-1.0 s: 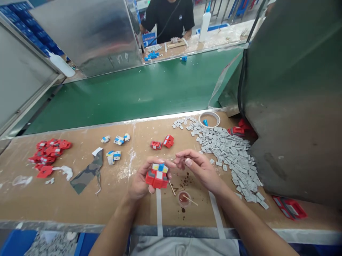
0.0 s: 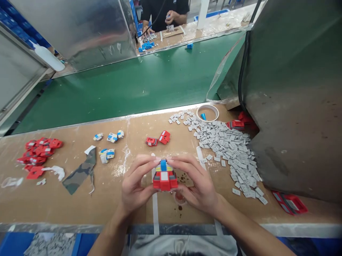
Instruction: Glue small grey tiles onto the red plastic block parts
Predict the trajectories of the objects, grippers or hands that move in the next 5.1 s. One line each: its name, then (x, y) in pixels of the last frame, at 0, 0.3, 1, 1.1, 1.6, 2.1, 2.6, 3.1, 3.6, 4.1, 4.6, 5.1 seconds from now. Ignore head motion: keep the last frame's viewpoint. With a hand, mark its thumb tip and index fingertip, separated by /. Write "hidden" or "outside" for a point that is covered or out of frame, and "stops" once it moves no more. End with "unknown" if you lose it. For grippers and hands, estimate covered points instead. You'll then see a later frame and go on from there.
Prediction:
left hand: (161, 186)/(159, 162) (159, 181)/(160, 164) (159, 183)/(161, 165) (158, 183)/(162, 166) (157, 183)/(161, 166) (158, 184)/(160, 165) (158, 183)/(160, 165) (157, 184)/(159, 166) (156, 180)/(159, 165) (155, 178)/(159, 165) (157, 177)/(160, 165) (158, 177)/(159, 163)
right hand: (170, 185)/(165, 161) (171, 182)/(165, 165) (169, 186)/(165, 171) (169, 187)/(166, 171) (169, 187)/(166, 172) (169, 188)/(167, 174) (169, 187)/(167, 173) (168, 185)/(166, 171) (168, 186)/(166, 172) (167, 185)/(166, 173) (167, 181)/(165, 170) (165, 180)/(162, 164)

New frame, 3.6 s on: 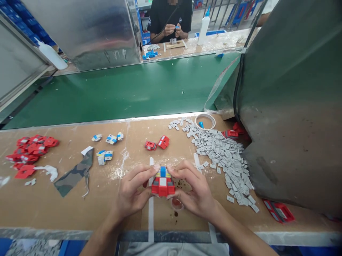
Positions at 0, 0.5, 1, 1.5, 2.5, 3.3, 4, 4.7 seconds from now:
red toy block with blue and yellow top: hidden (151, 192) (158, 193) (167, 191) hidden (133, 89) stops
left hand: (155, 184)/(160, 169) (154, 182)/(159, 169) (156, 181)/(161, 169) (157, 181)/(159, 167) (141, 100)/(137, 94) (117, 124)/(114, 121) (109, 167)/(112, 162) (146, 153)/(146, 145)
right hand: (168, 189)/(166, 176) (166, 188)/(166, 177) (166, 185)/(165, 174) (164, 184)/(162, 168) (170, 158)/(166, 157) (174, 153)/(170, 154) (173, 156)/(171, 154) (175, 154)/(173, 155)

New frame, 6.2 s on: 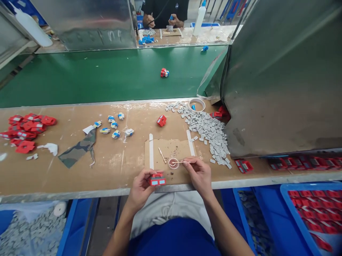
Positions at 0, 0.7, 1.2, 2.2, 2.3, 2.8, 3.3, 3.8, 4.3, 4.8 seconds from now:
red plastic block with windows: (157, 180) (159, 179) (160, 180) (158, 179) (159, 178) (158, 181) (158, 182) (159, 185) (160, 186) (162, 188)
thin wooden glue stick: (179, 163) (165, 176) (167, 175) (179, 166) stops
small grey tile: hidden hidden hidden hidden hidden (202, 144) (195, 153) (163, 181) (162, 182) (165, 185)
left hand: (160, 183)/(157, 174) (161, 182)/(162, 175) (161, 183)/(162, 175) (159, 182)/(160, 174) (159, 182)/(160, 175) (159, 182)/(162, 173) (160, 184)/(161, 172) (161, 189)/(160, 178) (162, 187)/(162, 179) (162, 189)/(166, 184)
right hand: (184, 160)/(183, 163) (171, 175)/(171, 179) (170, 175)/(171, 180) (196, 137)/(192, 139) (196, 137)/(192, 139) (208, 154)/(199, 153) (198, 156)/(194, 158) (162, 181)/(164, 184) (165, 180)/(167, 188) (168, 186)/(166, 192)

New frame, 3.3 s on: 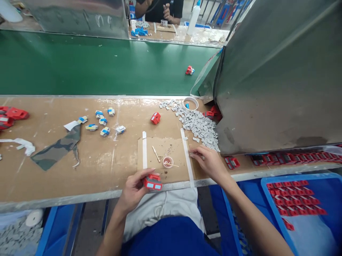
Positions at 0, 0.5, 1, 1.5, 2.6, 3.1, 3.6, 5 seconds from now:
red plastic block with windows: (153, 182) (154, 185) (154, 186) (157, 188) (156, 189) (160, 184) (158, 183) (156, 187)
small grey tile: (190, 152) (158, 182) (157, 182) (160, 186) (155, 190) (163, 185) (159, 182) (157, 188)
left hand: (155, 185)/(156, 171) (156, 190)/(155, 178) (157, 187)/(156, 179) (157, 190)/(161, 184) (155, 193)/(154, 190) (156, 193)/(159, 187) (153, 187)/(155, 186) (158, 196)/(162, 179)
right hand: (192, 155)/(188, 156) (157, 181)/(159, 184) (160, 180)/(162, 188) (164, 187)/(161, 192) (158, 195)/(157, 180) (158, 191)/(160, 179) (156, 188)/(155, 175) (162, 188)/(159, 188)

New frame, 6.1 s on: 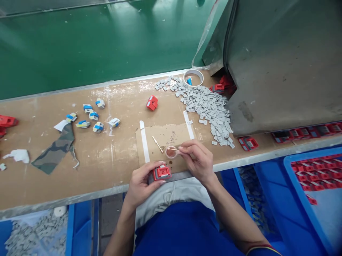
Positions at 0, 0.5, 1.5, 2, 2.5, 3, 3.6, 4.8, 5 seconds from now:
red plastic block with windows: (161, 172) (160, 173) (160, 174) (160, 174) (160, 174) (161, 174) (160, 176) (148, 171) (147, 169)
thin wooden glue stick: (175, 149) (179, 151) (169, 173) (170, 171) (173, 174) (168, 176) (172, 174) (172, 157) (172, 157)
grey, blue and yellow toy part: (114, 122) (114, 122) (114, 122) (114, 122) (114, 122) (114, 122) (114, 122) (112, 129) (121, 129)
left hand: (164, 181)/(163, 164) (164, 180)/(162, 165) (165, 181)/(164, 166) (165, 180)/(164, 167) (165, 180)/(166, 167) (165, 180)/(166, 167) (165, 181)/(166, 167) (148, 176)/(151, 160) (146, 175)/(150, 159)
right hand: (179, 150)/(178, 155) (188, 148)/(190, 155) (173, 170)/(179, 177) (176, 171)/(180, 179) (177, 173)/(182, 182) (173, 174)/(178, 181) (179, 170)/(183, 176) (121, 128)/(113, 126) (128, 133)/(118, 124)

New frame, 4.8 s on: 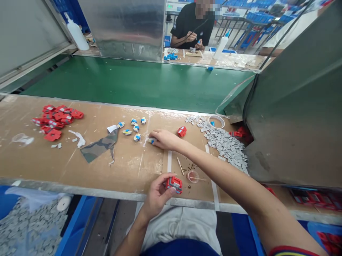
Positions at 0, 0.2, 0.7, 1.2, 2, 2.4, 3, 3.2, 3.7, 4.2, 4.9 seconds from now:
red plastic block with windows: (174, 185) (172, 183) (173, 186) (173, 185) (172, 187) (172, 185) (173, 192) (171, 192) (163, 190) (157, 185) (154, 179)
grey, blue and yellow toy part: (151, 141) (168, 143) (204, 173) (191, 177) (178, 186) (177, 179) (174, 182) (173, 183) (170, 182) (162, 178) (159, 171)
left hand: (175, 189)/(175, 177) (173, 188)/(174, 175) (170, 193)/(173, 180) (172, 192)/(174, 178) (175, 193)/(177, 181) (171, 189)/(173, 178) (173, 198)/(174, 178) (170, 198)/(173, 181) (157, 190)/(166, 178) (150, 181)/(160, 173) (146, 177)/(154, 169)
right hand: (154, 142)/(149, 139) (167, 147)/(162, 139) (194, 176)/(201, 171) (193, 180)/(184, 168) (182, 188)/(179, 186) (175, 193)/(175, 170) (177, 195)/(177, 177) (176, 196)/(176, 180) (155, 197)/(167, 171) (151, 185)/(156, 167) (150, 180)/(154, 163)

